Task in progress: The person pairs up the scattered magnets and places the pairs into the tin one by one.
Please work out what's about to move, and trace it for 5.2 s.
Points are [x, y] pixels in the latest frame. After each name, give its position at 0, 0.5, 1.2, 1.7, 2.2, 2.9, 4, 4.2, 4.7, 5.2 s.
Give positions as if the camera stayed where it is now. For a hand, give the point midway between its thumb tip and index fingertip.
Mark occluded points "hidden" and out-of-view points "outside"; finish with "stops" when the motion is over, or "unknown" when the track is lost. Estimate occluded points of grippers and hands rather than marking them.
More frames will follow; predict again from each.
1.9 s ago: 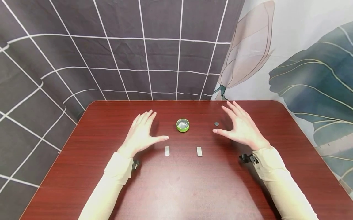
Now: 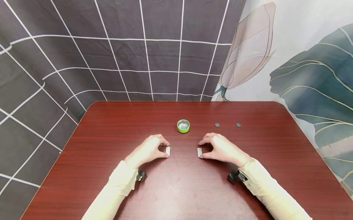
silver rectangular magnet: [168, 151] [169, 150] [176, 150] [182, 150] [187, 150] stops
silver rectangular magnet: [200, 152] [200, 152] [198, 151] [197, 151] [196, 150] [195, 151] [196, 149] [196, 147] [193, 149] [193, 149]
left hand: [171, 152] [172, 151] [180, 151] [186, 151] [191, 151] stops
right hand: [202, 152] [202, 154] [200, 152] [198, 152] [198, 151] [196, 151] [197, 150] [197, 146] [198, 152] [197, 151]

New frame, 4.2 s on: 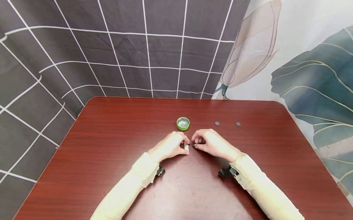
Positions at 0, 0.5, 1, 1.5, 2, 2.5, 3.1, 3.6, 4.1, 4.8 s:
silver rectangular magnet: [186, 148] [186, 148] [188, 148] [189, 147] [188, 148] [188, 148] [189, 149] [197, 148] stops
left hand: [192, 150] [191, 150] [192, 150] [192, 150] [190, 145] [182, 131] [186, 124] [186, 124] [185, 126] [186, 130]
right hand: [197, 145] [198, 150] [197, 149] [199, 148] [195, 147] [191, 149] [194, 151] [202, 151] stops

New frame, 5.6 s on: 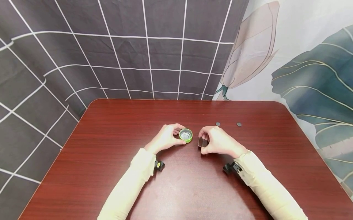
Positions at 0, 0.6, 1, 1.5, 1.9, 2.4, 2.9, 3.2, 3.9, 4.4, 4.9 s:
silver rectangular magnet: [200, 142] [199, 135] [197, 131] [195, 129] [190, 129] [187, 131] [186, 133] stops
silver rectangular magnet: [204, 143] [203, 136] [200, 132] [197, 130] [192, 130] [189, 132] [188, 134] stops
right hand: [204, 145] [202, 137] [200, 133] [197, 131] [193, 131] [190, 134] [189, 135] [187, 135] [188, 136] [189, 134] [190, 131]

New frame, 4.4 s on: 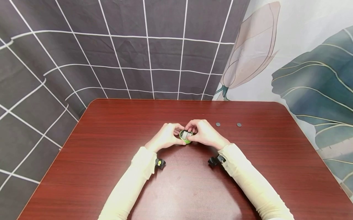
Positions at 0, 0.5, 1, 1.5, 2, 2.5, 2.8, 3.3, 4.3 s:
left hand: [189, 137] [189, 138] [189, 138] [189, 137] [194, 132] [207, 128] [215, 124] [225, 115] [229, 125]
right hand: [189, 134] [190, 132] [195, 128] [202, 126] [210, 125] [222, 122] [231, 119] [242, 114] [241, 120]

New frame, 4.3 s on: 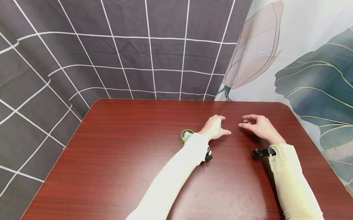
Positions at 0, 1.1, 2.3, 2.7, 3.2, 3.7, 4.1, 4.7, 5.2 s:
dark round magnet: [241, 126] [238, 130] [229, 137] [228, 138] [228, 138] [228, 137] [227, 136] [226, 137] [224, 139]
left hand: [231, 125] [228, 133] [228, 138] [228, 139] [229, 129] [226, 115] [218, 113] [205, 117] [197, 126]
right hand: [244, 121] [241, 131] [232, 139] [231, 139] [232, 138] [231, 135] [229, 135] [226, 138] [225, 140]

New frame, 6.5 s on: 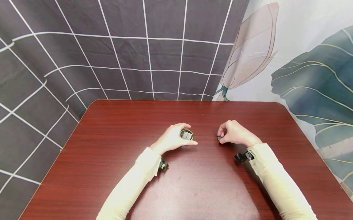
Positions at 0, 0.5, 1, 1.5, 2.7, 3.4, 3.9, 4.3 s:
dark round magnet: [219, 138] [218, 137] [216, 135] [216, 135] [197, 127] [192, 128] [188, 128] [186, 129]
dark round magnet: [221, 137] [220, 137] [219, 135] [219, 135] [200, 127] [194, 128] [190, 128] [189, 129]
right hand: [223, 140] [222, 138] [221, 136] [220, 136] [201, 129] [195, 129] [192, 129] [190, 131]

